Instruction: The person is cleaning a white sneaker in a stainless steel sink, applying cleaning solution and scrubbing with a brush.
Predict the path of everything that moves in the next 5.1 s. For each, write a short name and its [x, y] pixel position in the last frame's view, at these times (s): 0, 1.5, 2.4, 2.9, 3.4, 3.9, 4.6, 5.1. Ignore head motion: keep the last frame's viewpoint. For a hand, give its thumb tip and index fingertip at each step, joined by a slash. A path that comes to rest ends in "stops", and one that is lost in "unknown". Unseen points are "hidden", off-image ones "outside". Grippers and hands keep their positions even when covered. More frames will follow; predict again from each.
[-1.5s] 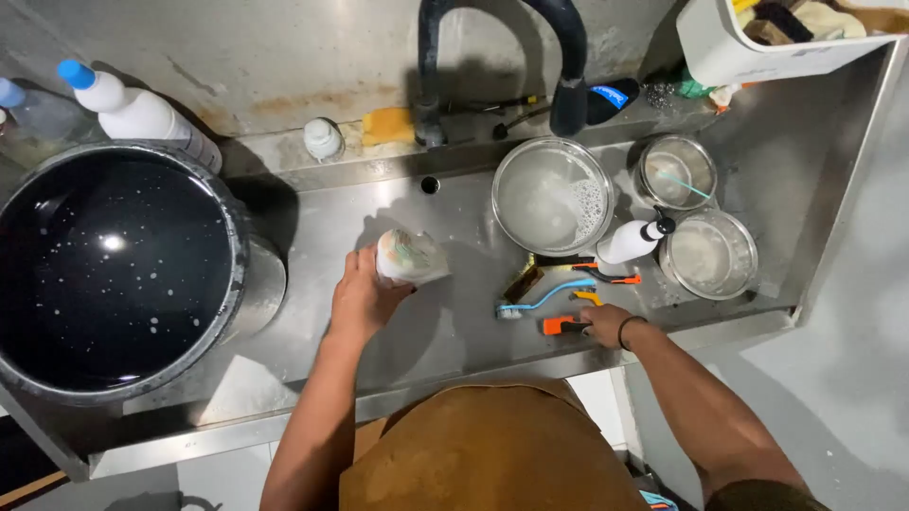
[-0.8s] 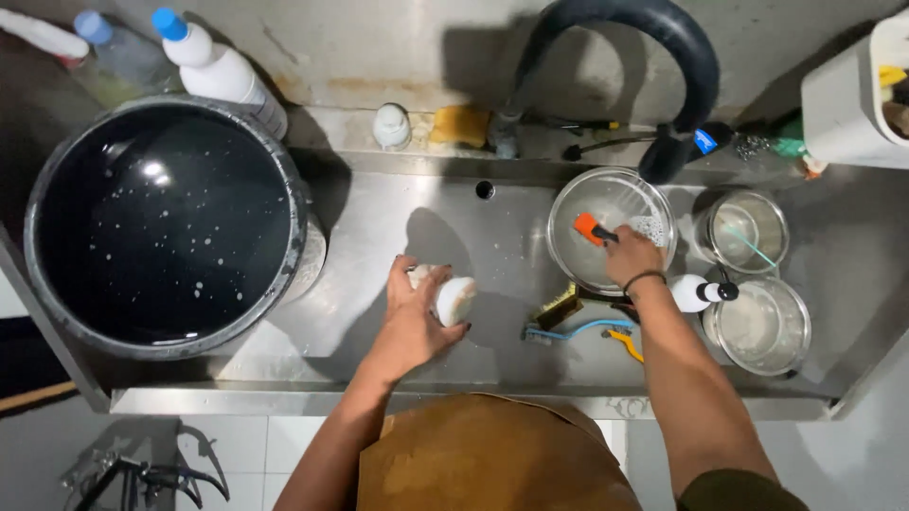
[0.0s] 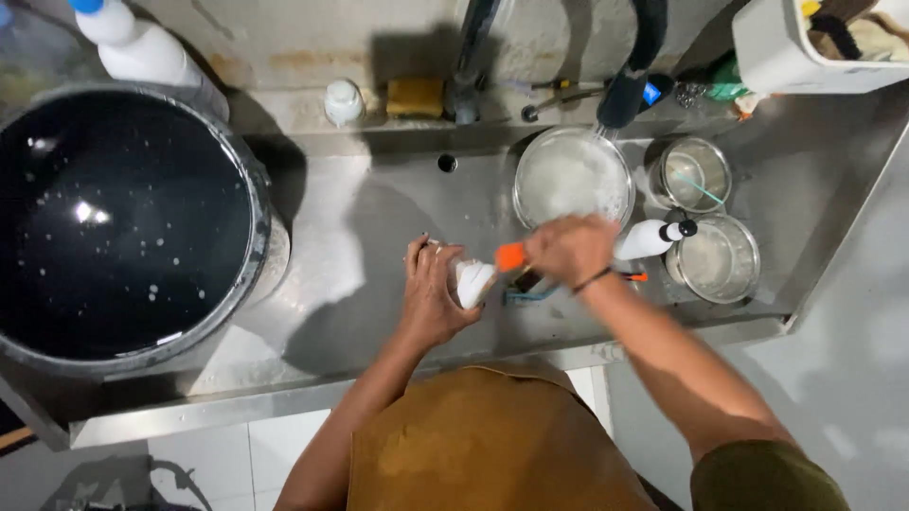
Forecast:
white sneaker: [466, 280] [462, 298] [390, 297] [382, 301] [392, 294] [388, 292] [403, 283] [394, 276]
orange scrub brush: [520, 254] [521, 270] [462, 286] [410, 311] [445, 275] [411, 306] [409, 307] [567, 171]
left hand: [478, 307]/[462, 250] [475, 329]/[467, 277] [403, 344]/[368, 286] [381, 349]/[366, 297] [388, 348]/[377, 295] [387, 344]/[365, 298] [400, 340]/[383, 301] [385, 330]/[353, 291]
right hand: [536, 238]/[551, 246] [532, 242]/[547, 252] [474, 265]/[497, 279] [420, 284]/[444, 306] [459, 270]/[468, 277] [427, 284]/[443, 304] [424, 295]/[438, 308] [566, 175]/[581, 180]

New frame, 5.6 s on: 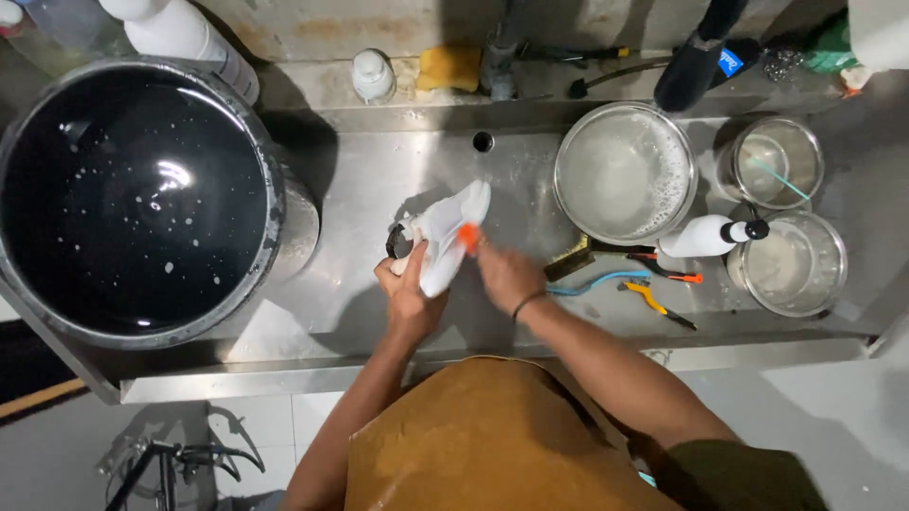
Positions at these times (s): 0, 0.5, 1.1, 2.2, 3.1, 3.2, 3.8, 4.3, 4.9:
white sneaker: [443, 237] [438, 243] [410, 286] [431, 287] [435, 287] [436, 281] [432, 285] [420, 292] [388, 280]
orange scrub brush: [472, 240] [471, 234] [452, 250] [468, 241] [472, 242] [473, 234] [464, 230] [463, 274] [465, 216]
left hand: [445, 288]/[423, 250] [444, 299]/[419, 259] [405, 342]/[397, 294] [416, 344]/[431, 307] [437, 355]/[440, 308] [452, 357]/[442, 304] [439, 365]/[436, 317] [404, 352]/[418, 309] [351, 325]/[358, 295]
right hand: [481, 254]/[479, 245] [483, 251]/[473, 228] [464, 264]/[461, 269] [476, 254]/[473, 253] [476, 258]/[476, 261] [472, 240]/[475, 242] [475, 241]/[478, 252] [477, 293]/[473, 287] [480, 234]/[465, 208]

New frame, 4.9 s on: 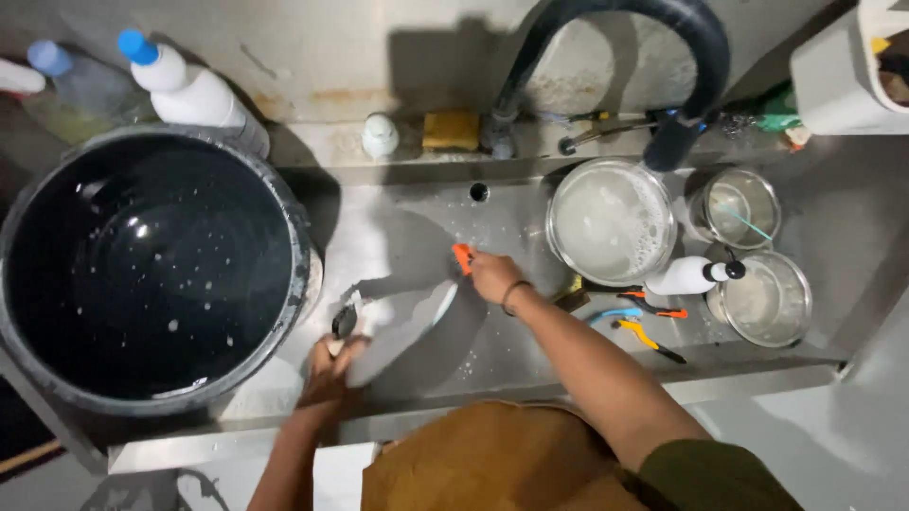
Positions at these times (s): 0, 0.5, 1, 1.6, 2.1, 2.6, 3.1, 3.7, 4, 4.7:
white sneaker: [393, 324] [382, 308] [436, 315] [415, 335] [411, 337] [414, 334] [452, 328] [468, 320] [462, 321] [423, 329]
orange scrub brush: [467, 258] [613, 234] [498, 287] [460, 329] [479, 290] [481, 304] [591, 240] [531, 297] [534, 305] [442, 341]
left hand: [357, 370]/[365, 340] [447, 313]/[420, 265] [477, 329]/[468, 297] [457, 350]/[443, 321] [450, 350]/[432, 327] [444, 360]/[433, 330] [481, 365]/[463, 319] [499, 361]/[493, 311] [492, 356]/[487, 311] [438, 362]/[421, 321]
right hand: [483, 275]/[466, 250] [632, 232]/[622, 228] [512, 273]/[525, 290] [476, 307]/[497, 325] [499, 267]/[517, 289] [498, 293]/[518, 302] [607, 231]/[616, 248] [553, 277]/[571, 287] [553, 285]/[576, 297] [455, 322]/[476, 338]

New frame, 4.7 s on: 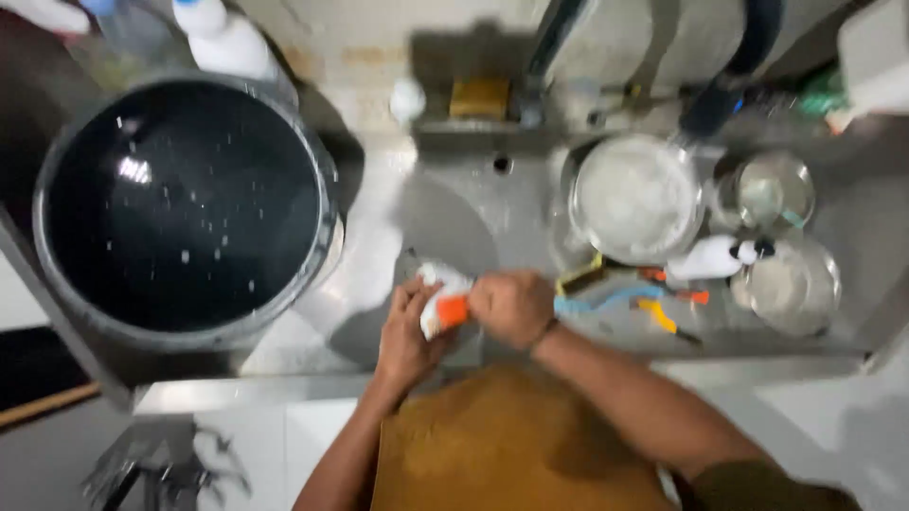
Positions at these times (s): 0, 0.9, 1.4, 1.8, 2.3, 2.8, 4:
white sneaker: [440, 295] [428, 303] [459, 263] [464, 261] [450, 280] [427, 279] [445, 273]
orange scrub brush: [459, 308] [457, 312] [633, 231] [479, 283] [499, 267] [446, 288] [486, 268]
left hand: [454, 329]/[440, 287] [437, 340]/[416, 317] [451, 303]/[437, 287] [463, 306]/[452, 271] [429, 351]/[437, 284] [416, 326]/[408, 291] [434, 324]/[433, 286]
right hand: [473, 290]/[493, 307] [472, 291]/[493, 311] [647, 224]/[660, 233] [494, 268]/[515, 291] [510, 261]/[526, 275] [459, 272]/[475, 292] [506, 270]/[508, 271]

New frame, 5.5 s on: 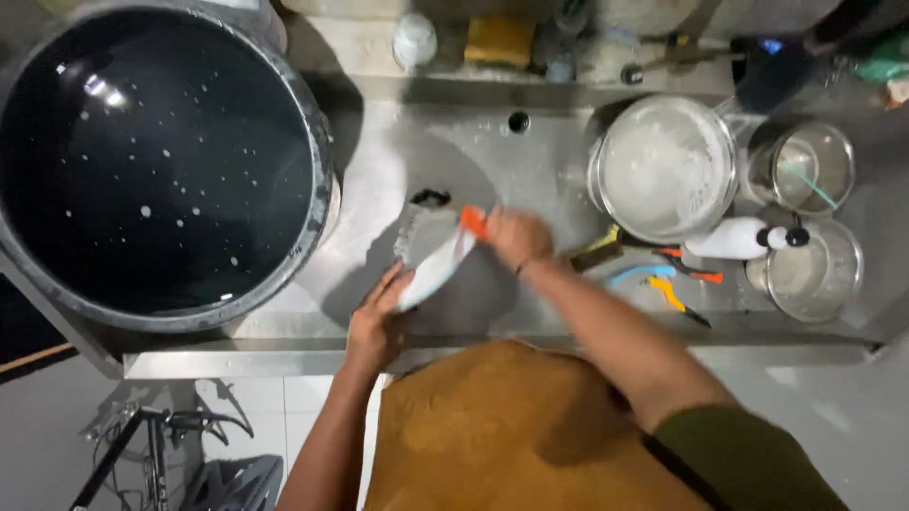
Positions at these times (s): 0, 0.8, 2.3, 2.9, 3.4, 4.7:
white sneaker: [432, 253] [463, 230] [440, 244] [446, 241] [454, 228] [482, 231]
orange scrub brush: [479, 224] [529, 232] [482, 213] [646, 164] [493, 205] [578, 208]
left hand: [413, 306]/[413, 273] [432, 286]/[446, 260] [420, 309]/[415, 285] [418, 295]/[407, 272] [463, 264]/[424, 212] [497, 265]/[481, 195]
right hand: [493, 218]/[504, 234] [545, 250]/[536, 249] [487, 227]/[486, 215] [642, 172]/[659, 158] [506, 197]/[510, 207] [597, 193]/[610, 207]

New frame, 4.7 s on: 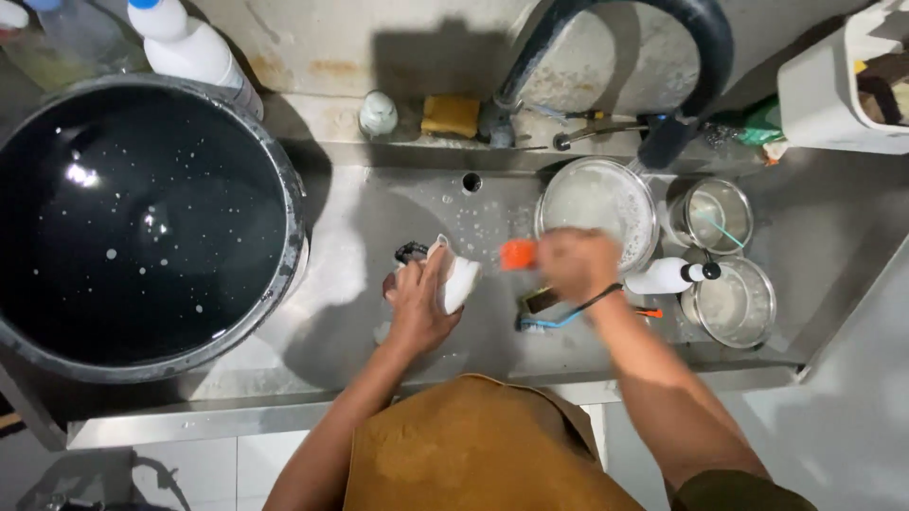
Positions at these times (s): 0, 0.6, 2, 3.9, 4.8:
white sneaker: [443, 278] [427, 298] [470, 280] [429, 295] [460, 317]
orange scrub brush: [525, 254] [522, 260] [579, 344] stops
teal toothbrush: [724, 231] [724, 231] [724, 231] [732, 244] [567, 110]
left hand: [458, 310]/[441, 246] [440, 331]/[414, 279] [481, 288]/[466, 252] [435, 310]/[401, 280] [478, 341]/[454, 308]
right hand: [540, 241]/[553, 253] [533, 260]/[536, 271] [675, 276]/[705, 256] [732, 279]/[725, 267] [640, 129]/[646, 140]

